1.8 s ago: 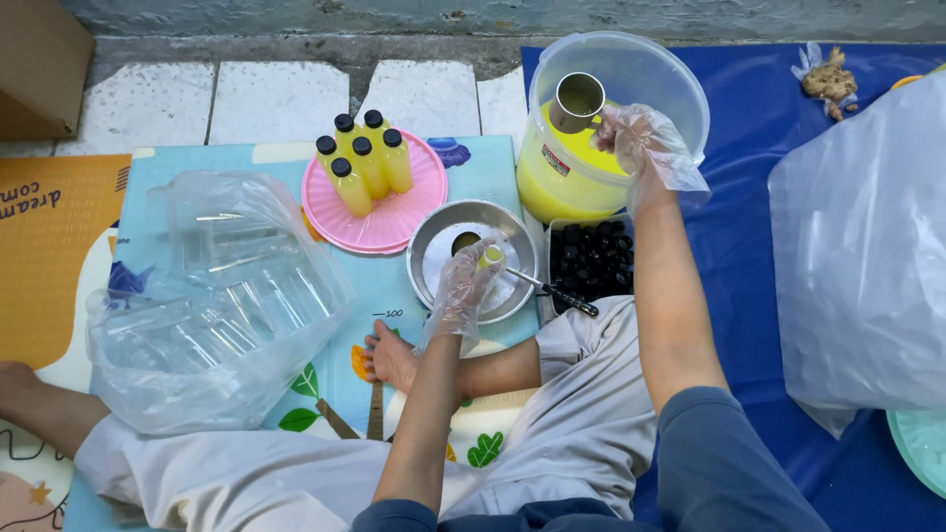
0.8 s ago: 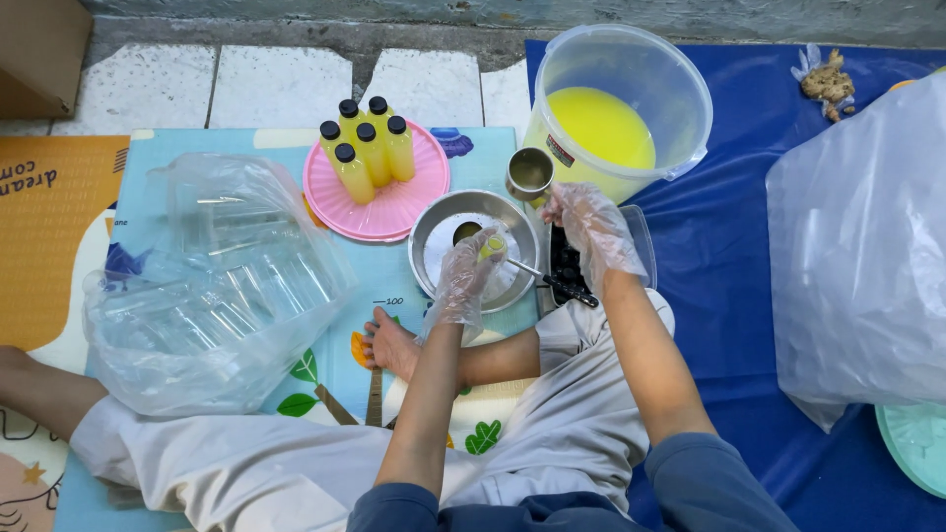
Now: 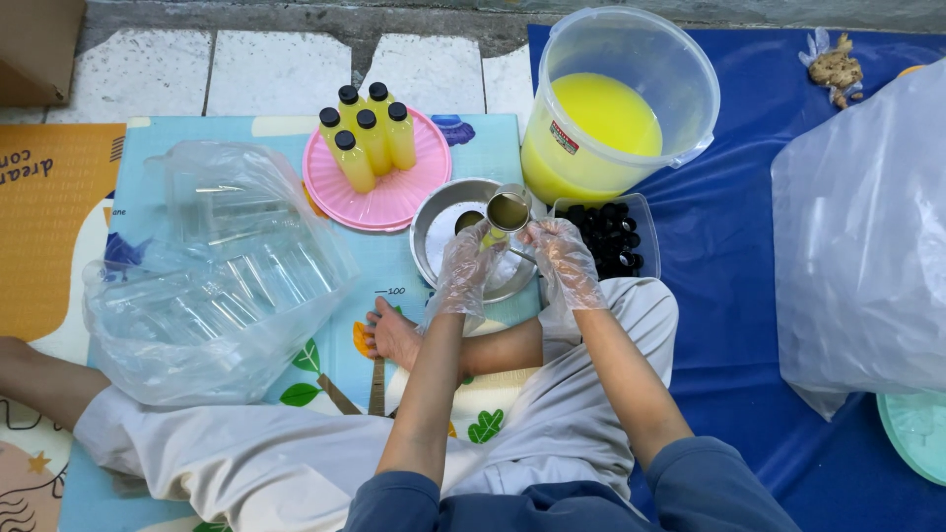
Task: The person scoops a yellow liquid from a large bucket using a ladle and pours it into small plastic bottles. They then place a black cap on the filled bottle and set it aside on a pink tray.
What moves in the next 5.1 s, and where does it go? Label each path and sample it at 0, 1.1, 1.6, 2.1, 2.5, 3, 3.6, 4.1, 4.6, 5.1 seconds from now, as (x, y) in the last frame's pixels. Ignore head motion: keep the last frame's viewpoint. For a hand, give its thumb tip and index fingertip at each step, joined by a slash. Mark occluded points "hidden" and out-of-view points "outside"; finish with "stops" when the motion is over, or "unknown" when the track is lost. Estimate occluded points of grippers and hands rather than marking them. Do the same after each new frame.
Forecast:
small steel measuring cup: (508, 210) (505, 209) (505, 210) (505, 212) (503, 213) (503, 222) (505, 222) (526, 183) (587, 92) (589, 147)
right hand: (520, 224)/(517, 234) (518, 217)/(516, 223) (516, 218)/(516, 220) (517, 224)/(522, 222) (513, 226)/(520, 220) (518, 236)/(519, 231) (526, 240)/(525, 239) (553, 187)/(544, 208) (606, 94)/(609, 103) (604, 107)/(611, 117)

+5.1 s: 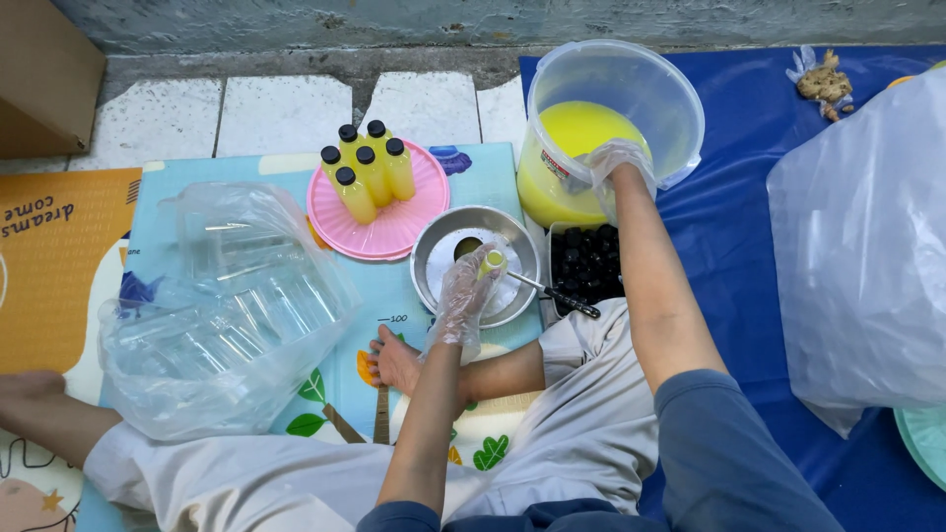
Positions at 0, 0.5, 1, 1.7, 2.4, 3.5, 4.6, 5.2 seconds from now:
small steel measuring cup: (581, 171) (582, 176) (578, 177) (580, 143) (578, 120) (582, 129) (510, 236) (505, 238)
right hand: (592, 133)/(600, 141) (617, 173)/(623, 178) (596, 138)/(603, 142) (603, 130)/(603, 134) (603, 129)/(603, 133) (612, 126)/(608, 142) (525, 252)/(522, 262) (520, 252)/(518, 260)

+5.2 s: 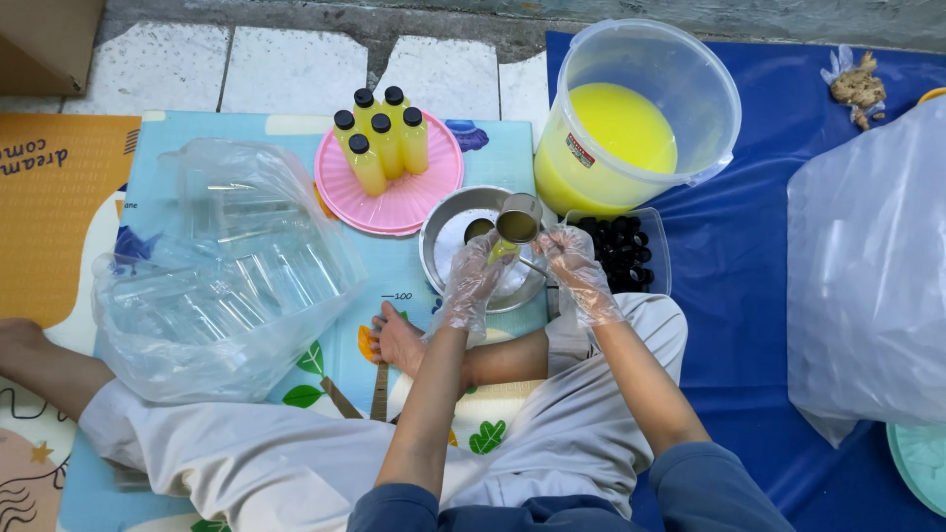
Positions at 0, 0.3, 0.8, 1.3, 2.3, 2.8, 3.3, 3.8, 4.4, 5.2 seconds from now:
small steel measuring cup: (519, 219) (518, 219) (517, 221) (519, 220) (517, 225) (518, 224) (611, 116) (640, 133) (613, 160) (611, 141)
small clear plastic bottle: (497, 253) (498, 253) (497, 256) (498, 254) (497, 254) (496, 254) (499, 253) (497, 252) (495, 252) (493, 233)
left hand: (514, 250)/(503, 226) (516, 251)/(503, 227) (514, 249)/(502, 227) (517, 248)/(504, 227) (518, 252)/(508, 236) (519, 251)/(505, 231) (512, 251)/(501, 230) (514, 248)/(500, 228) (515, 250)/(508, 229) (511, 229)/(506, 215)
right hand: (533, 235)/(531, 243) (531, 235)/(532, 237) (523, 238)/(533, 229) (534, 236)/(535, 245) (538, 242)/(541, 245) (537, 245)/(539, 255) (621, 147)/(610, 169) (654, 125)/(659, 136) (647, 126)/(644, 129) (642, 143)/(640, 144)

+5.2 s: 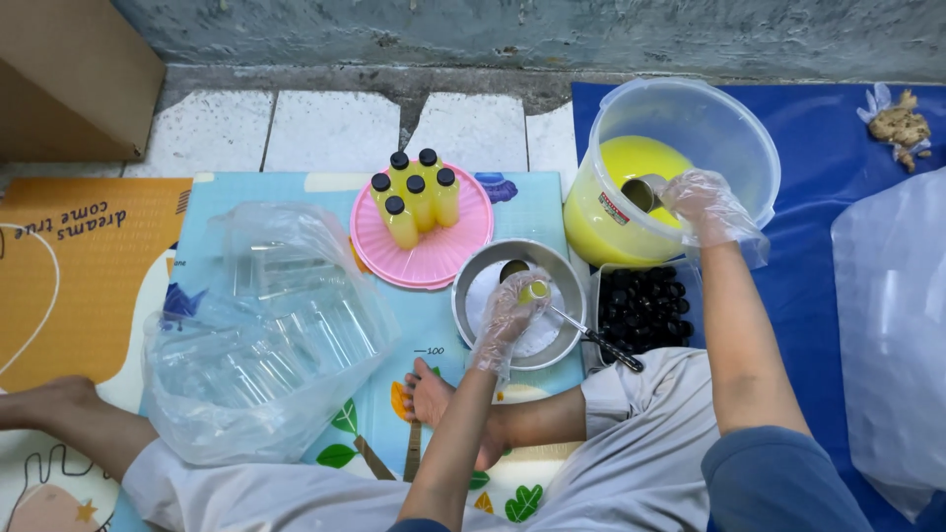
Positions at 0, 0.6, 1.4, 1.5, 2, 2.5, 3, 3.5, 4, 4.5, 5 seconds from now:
small steel measuring cup: (643, 194) (641, 171) (647, 201) (643, 212) (652, 171) (639, 178) (658, 159) (645, 148) (608, 217) (560, 263) (551, 268)
right hand: (676, 197)/(673, 196) (674, 169)/(675, 187) (659, 176)/(663, 198) (655, 176)/(661, 199) (685, 172)/(684, 179) (657, 167)/(659, 190) (688, 161)/(682, 178) (676, 149)/(675, 175) (627, 233)/(630, 251) (567, 273)/(566, 289) (562, 286)/(561, 300)

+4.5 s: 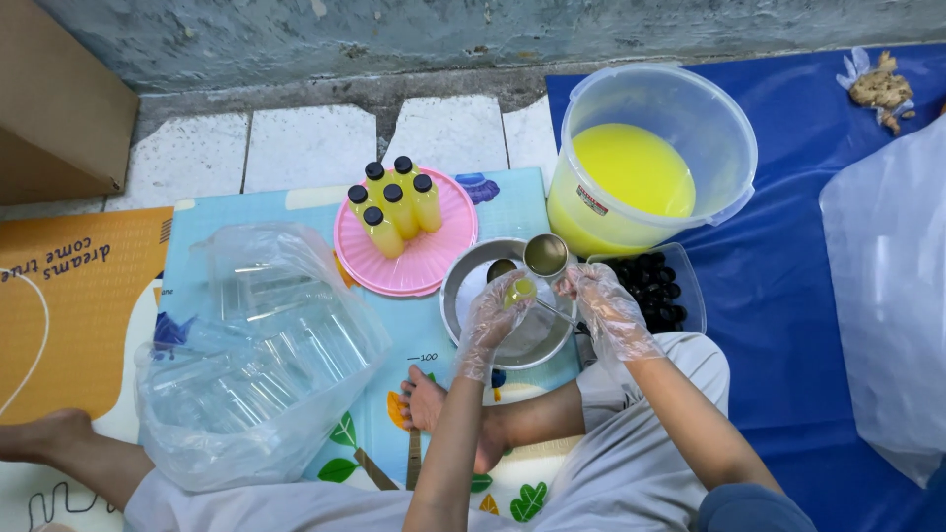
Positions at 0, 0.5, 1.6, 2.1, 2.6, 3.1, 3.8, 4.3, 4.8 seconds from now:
small steel measuring cup: (545, 257) (535, 263) (532, 267) (531, 268) (529, 271) (528, 272) (530, 272) (548, 252) (655, 164)
right hand: (553, 267)/(554, 283) (548, 280)/(548, 294) (547, 285)/(560, 297) (550, 288)/(560, 297) (551, 288)/(562, 300) (550, 290)/(559, 298) (552, 292)/(560, 296) (560, 267)/(556, 280) (649, 190)/(635, 196)

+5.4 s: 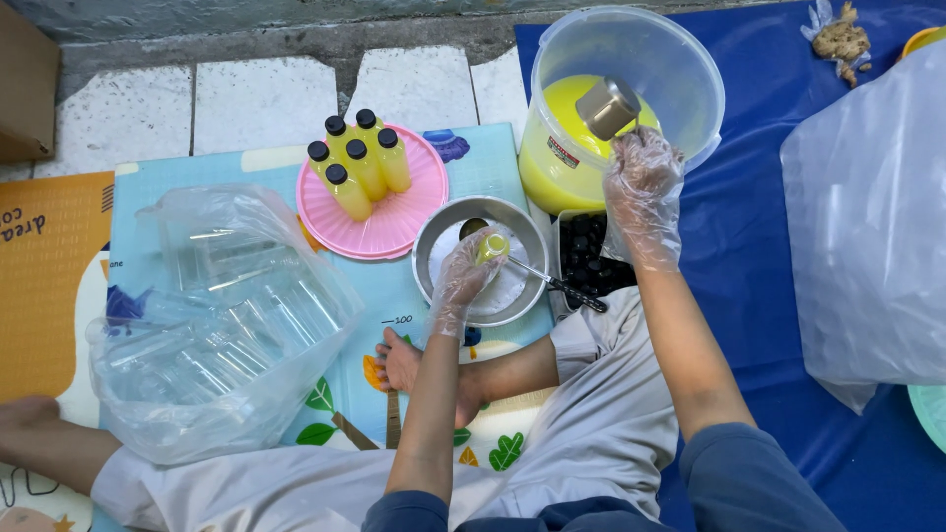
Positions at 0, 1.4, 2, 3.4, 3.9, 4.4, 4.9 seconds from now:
small steel measuring cup: (608, 108) (496, 292) stops
right hand: (618, 149)/(613, 151) (513, 290)/(508, 292) (577, 251)/(562, 241) (515, 233)/(503, 220) (487, 251)/(494, 226) (490, 251)/(486, 231) (485, 255)/(478, 231)

